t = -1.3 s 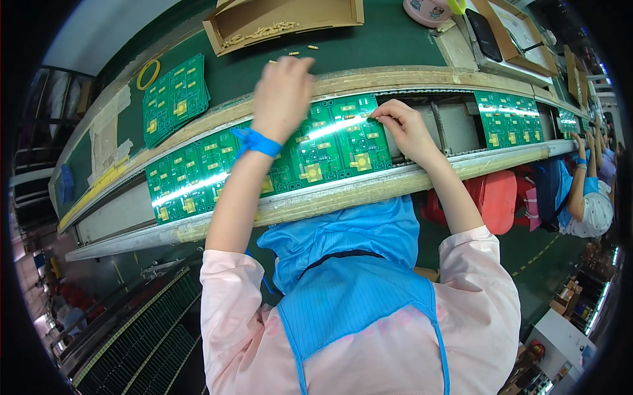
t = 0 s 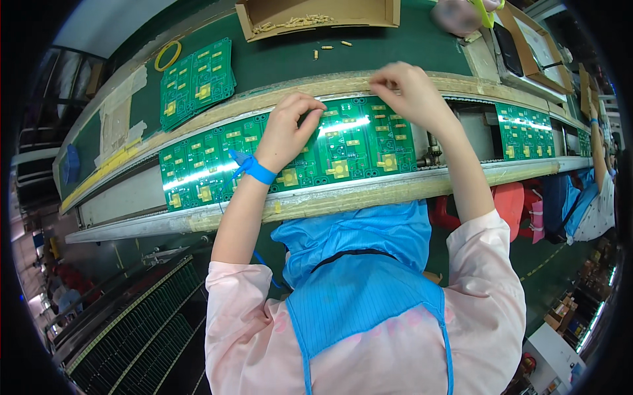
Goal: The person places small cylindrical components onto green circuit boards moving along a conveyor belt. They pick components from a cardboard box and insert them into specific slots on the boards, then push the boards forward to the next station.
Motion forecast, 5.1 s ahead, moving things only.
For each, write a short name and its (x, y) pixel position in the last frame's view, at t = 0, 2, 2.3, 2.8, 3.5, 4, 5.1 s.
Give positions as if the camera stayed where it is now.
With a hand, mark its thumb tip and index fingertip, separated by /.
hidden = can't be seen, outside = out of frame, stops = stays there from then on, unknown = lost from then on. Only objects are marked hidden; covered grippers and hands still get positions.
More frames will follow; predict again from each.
green circuit board panel: (366, 138) (366, 138) (366, 138) (366, 138) (366, 138) (401, 134) (435, 132)
green circuit board panel: (269, 155) (269, 155) (269, 155) (269, 155) (269, 155) (308, 145) (347, 140)
green circuit board panel: (189, 173) (189, 173) (189, 173) (189, 173) (189, 173) (219, 163) (249, 155)
small tan cylindrical component: (346, 43) (353, 121) (353, 125) (347, 128) hidden hidden hidden
small tan cylindrical component: (326, 47) (326, 47) (326, 47) (326, 47) (326, 47) (326, 47) (384, 119)
left hand: (317, 111)/(320, 107) (328, 127)/(329, 122) (327, 126)/(330, 122) (326, 126)/(328, 122) (278, 138)/(263, 125) (287, 159)/(241, 150) (319, 54)/(315, 52)
right hand: (376, 89)/(373, 83) (360, 122)/(356, 117) (359, 127)/(355, 121) (355, 133)/(351, 127) (358, 133)/(353, 129) (352, 58)/(340, 41) (391, 120)/(388, 118)

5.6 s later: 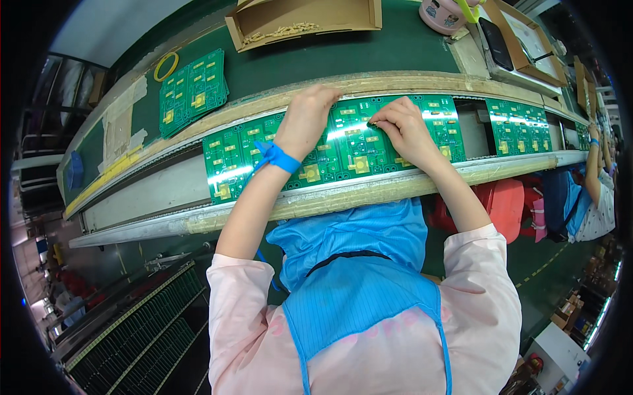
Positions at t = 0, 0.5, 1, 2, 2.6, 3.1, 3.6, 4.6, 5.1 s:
green circuit board panel: (422, 130) (422, 130) (422, 130) (422, 130) (422, 130) (422, 130) (443, 129) (456, 129) (456, 129)
green circuit board panel: (335, 142) (335, 142) (335, 142) (335, 142) (335, 142) (335, 142) (363, 139) (380, 137) (380, 137)
green circuit board panel: (242, 161) (242, 161) (242, 161) (242, 161) (242, 161) (242, 157) (271, 152) (288, 148) (288, 148)
bunch of small tan cylindrical components: (282, 32) (282, 32) (282, 32) (282, 32) (282, 32) (282, 32) (282, 32) (294, 34) (302, 35)
small tan cylindrical component: (340, 96) (350, 111) (351, 113) (353, 119) (353, 121) hidden hidden hidden hidden
left hand: (334, 97)/(338, 90) (343, 116)/(346, 109) (342, 119)/(346, 112) (348, 124)/(349, 120) (350, 123)/(350, 120) (301, 159)/(305, 109) (304, 163)/(302, 136) (302, 45)/(283, 41) (306, 44)/(294, 36)
right hand: (378, 124)/(374, 121) (374, 130)/(374, 126) (374, 130)/(373, 127) (373, 131)/(372, 128) (374, 129)/(374, 128) (384, 130)/(380, 119) (322, 33)/(321, 29) (316, 48)/(313, 26) (321, 46)/(313, 26)

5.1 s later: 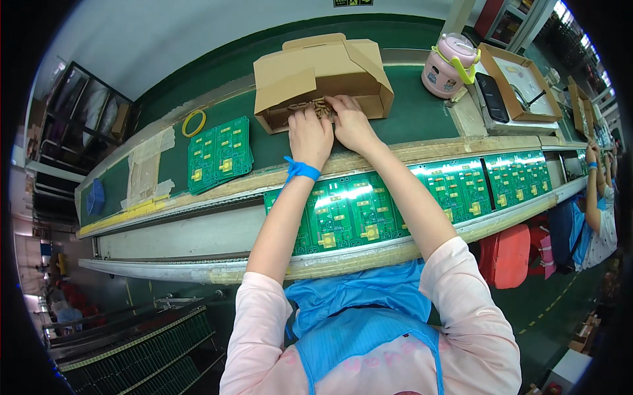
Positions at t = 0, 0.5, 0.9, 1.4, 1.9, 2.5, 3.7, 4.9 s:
bunch of small tan cylindrical components: (318, 108) (316, 109) (322, 122) (340, 141) (325, 140) stops
left hand: (322, 116)/(311, 106) (318, 116)/(309, 104) (319, 126)/(318, 118) (326, 141)/(328, 133) (356, 184)/(360, 177) (353, 191)/(359, 182) (355, 191)/(358, 183) (343, 206)/(349, 172)
right hand: (335, 117)/(328, 97) (323, 115)/(323, 102) (326, 127)/(324, 123) (353, 129)/(352, 125) (407, 189)/(402, 185) (388, 193)/(385, 191) (375, 176)/(372, 162) (366, 121)/(362, 113)

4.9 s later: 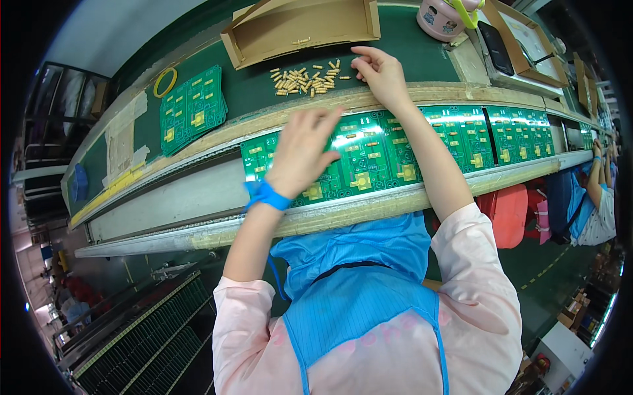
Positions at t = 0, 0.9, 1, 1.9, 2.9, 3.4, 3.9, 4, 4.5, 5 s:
green circuit board panel: (458, 140) (458, 140) (458, 140) (458, 140) (458, 140) (458, 140) (458, 140) (458, 140) (458, 140) (483, 144)
green circuit board panel: (382, 148) (382, 148) (382, 148) (382, 148) (382, 148) (382, 148) (382, 148) (382, 148) (382, 148) (422, 145)
green circuit board panel: (287, 168) (322, 161) (322, 161) (322, 161) (322, 161) (322, 161) (322, 161) (322, 161) (322, 161) (336, 157)
left hand: (330, 153)/(335, 116) (284, 93)/(287, 79) (284, 92)/(287, 83) (325, 125)/(325, 120) (334, 136)/(335, 130) (333, 136)/(334, 130) (335, 139)/(337, 133) (336, 141)/(339, 134) (334, 144)/(339, 136) (320, 173)/(306, 103)
right hand: (354, 61)/(349, 53) (368, 140)/(362, 135) (368, 141)/(362, 136) (366, 148)/(361, 145) stops

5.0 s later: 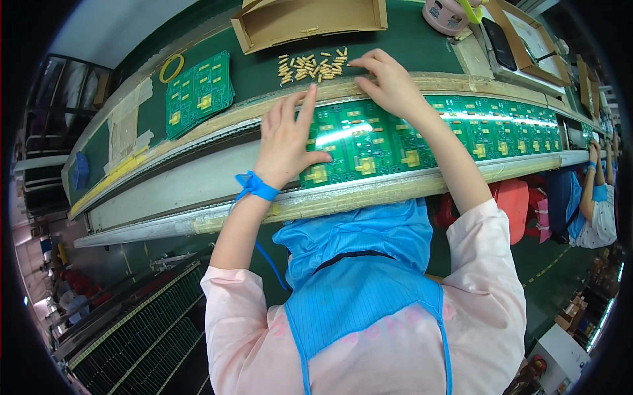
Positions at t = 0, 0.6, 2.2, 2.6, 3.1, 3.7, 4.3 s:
green circuit board panel: (488, 128) (502, 128) stops
green circuit board panel: (427, 132) (451, 130) stops
green circuit board panel: (342, 142) (372, 137) stops
left hand: (326, 159)/(315, 87) (288, 87)/(287, 80) (331, 124)/(337, 114) (334, 127)/(340, 119) (332, 121)/(339, 114) (330, 123)/(336, 117) (335, 127)/(341, 118)
right hand: (360, 80)/(356, 67) (366, 100)/(358, 94) (369, 135)/(363, 131) (362, 162)/(355, 149) (350, 181)/(345, 173) stops

